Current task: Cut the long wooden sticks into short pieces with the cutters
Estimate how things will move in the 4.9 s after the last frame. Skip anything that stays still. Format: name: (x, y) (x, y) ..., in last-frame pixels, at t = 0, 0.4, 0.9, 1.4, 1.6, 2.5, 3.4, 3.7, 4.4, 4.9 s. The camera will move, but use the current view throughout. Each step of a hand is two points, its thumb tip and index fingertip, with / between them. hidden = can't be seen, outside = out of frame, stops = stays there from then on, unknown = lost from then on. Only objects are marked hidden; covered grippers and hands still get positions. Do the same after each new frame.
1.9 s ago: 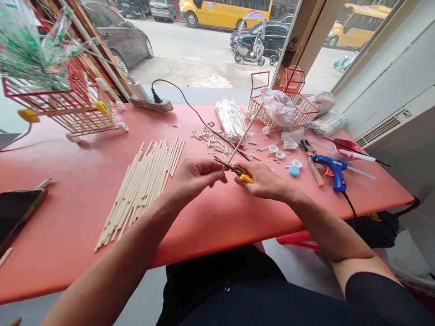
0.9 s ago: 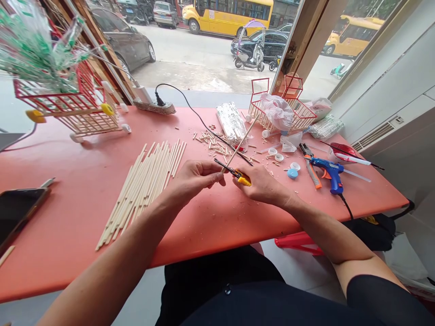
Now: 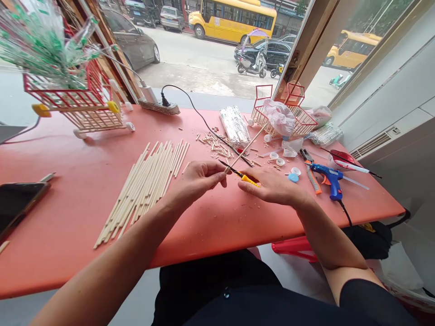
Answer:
yellow-handled cutters: (243, 177) (244, 173) (244, 173) (243, 173) (243, 174) (238, 176) (244, 185) (244, 185) (254, 153) (254, 155)
long wooden stick: (245, 149) (248, 145) (248, 139) (248, 140) (248, 141) (246, 145) (243, 166) (243, 166) (238, 170) (238, 170)
left hand: (233, 176)/(230, 177) (235, 173)/(231, 175) (233, 170)/(231, 172) (235, 172)/(230, 173) (235, 172)/(230, 174) (233, 175)/(227, 176) (230, 187)/(227, 184) (232, 187)/(228, 185) (231, 170)/(224, 173) (199, 166)/(196, 173)
right hand: (236, 182)/(248, 187) (237, 180)/(246, 186) (236, 179)/(233, 177) (236, 180)/(235, 177) (236, 181)/(234, 178) (231, 182)/(230, 179) (236, 199)/(244, 199) (237, 199)/(246, 202) (243, 157)/(242, 160) (244, 160)/(243, 160)

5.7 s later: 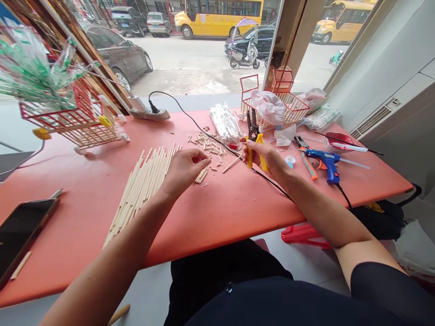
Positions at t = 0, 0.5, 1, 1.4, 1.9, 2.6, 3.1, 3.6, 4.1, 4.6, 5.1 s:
yellow-handled cutters: (255, 139) (254, 138) (254, 137) (246, 145) (241, 152) (243, 149) (239, 157) (240, 166) (239, 169) stops
long wooden stick: (232, 164) (236, 161) (233, 143) (230, 153) (227, 159) (228, 159) (218, 139) (222, 137) (231, 143) stops
short wooden stick piece: hidden hidden hidden (226, 170) (226, 171) (226, 172) (215, 163) (215, 160) (221, 165) stops
left hand: (210, 161)/(208, 165) (226, 166)/(226, 169) (229, 159)/(226, 163) (229, 168)/(225, 172) (226, 174)/(223, 176) (228, 174)/(228, 178) (222, 165)/(219, 165) (220, 165)/(219, 163) (224, 170)/(224, 170) stops
right hand: (241, 141)/(243, 142) (241, 143)/(241, 142) (241, 141)/(242, 139) (235, 155)/(230, 151) (232, 167)/(225, 156) (234, 162)/(226, 154) (229, 168)/(229, 161) (231, 176)/(234, 174) (232, 179)/(236, 178) (232, 178)/(233, 176) (231, 176)/(232, 177)

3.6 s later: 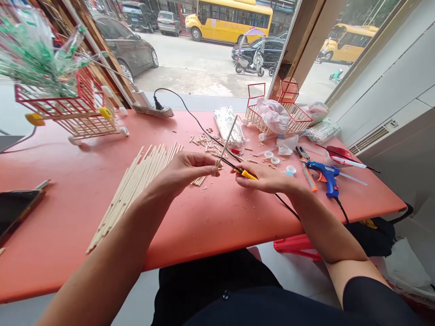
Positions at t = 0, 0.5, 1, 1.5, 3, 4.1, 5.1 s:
long wooden stick: (227, 141) (236, 149) stops
left hand: (223, 170)/(221, 168) (226, 175)/(226, 175) (226, 175)/(226, 174) (226, 176)/(225, 175) (229, 174)/(225, 173) (230, 175)/(225, 174) (225, 176)/(223, 174)
right hand: (233, 182)/(234, 179) (232, 185)/(236, 183) (233, 183)/(233, 181) (231, 182)/(232, 182) (229, 182)/(234, 180) (232, 181)/(232, 180) (233, 180)/(228, 173)

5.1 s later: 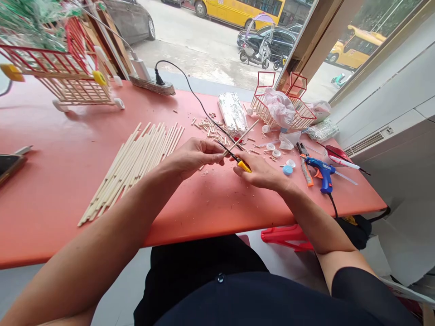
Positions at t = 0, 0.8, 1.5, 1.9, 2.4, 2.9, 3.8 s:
long wooden stick: (242, 137) (241, 137) (246, 133) (247, 131) (247, 132) (197, 99) (197, 99)
left hand: (230, 162)/(227, 160) (232, 160)/(227, 158) (237, 154)/(230, 158) (236, 154)/(232, 158) (233, 152)/(231, 155) (232, 155)/(226, 161) (198, 154)/(194, 159)
right hand: (235, 168)/(229, 161) (234, 165)/(233, 166) (231, 162)/(236, 168) (235, 165)/(232, 162) (233, 164)/(228, 159) (229, 165)/(240, 171) (232, 159)/(241, 170)

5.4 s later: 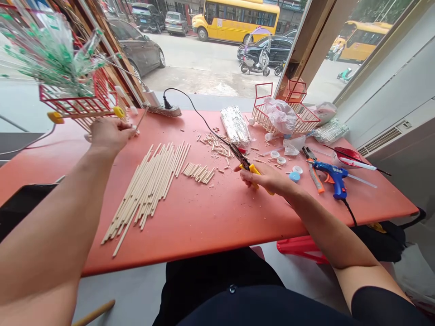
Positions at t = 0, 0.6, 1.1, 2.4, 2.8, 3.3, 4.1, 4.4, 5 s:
yellow-handled cutters: (246, 165) (257, 158) (248, 165) (248, 171) (244, 176) stops
long wooden stick: hidden (246, 169) (238, 174) (225, 148) (237, 159) stops
right hand: (236, 173)/(240, 176) (248, 167)/(235, 161) (239, 176)/(233, 173) (237, 178)/(239, 176) (233, 184)/(239, 182) (234, 184)/(237, 181) (237, 183)/(236, 182) (236, 184)/(238, 185) (233, 184)/(238, 183)

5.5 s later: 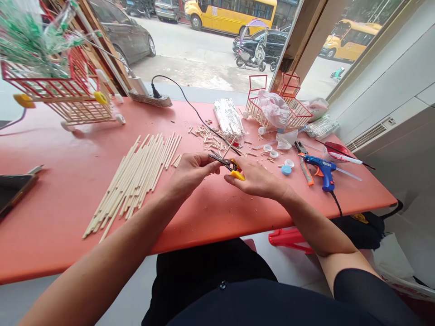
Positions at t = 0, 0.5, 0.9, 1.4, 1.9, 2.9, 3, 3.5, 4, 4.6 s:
right hand: (225, 177)/(228, 172) (226, 174)/(221, 167) (227, 177)/(225, 172) (227, 178)/(226, 174) (229, 180)/(230, 176) (233, 182)/(233, 180) (233, 182)/(233, 180) (234, 181)/(232, 178) (228, 175)/(224, 170) (230, 171)/(236, 177)

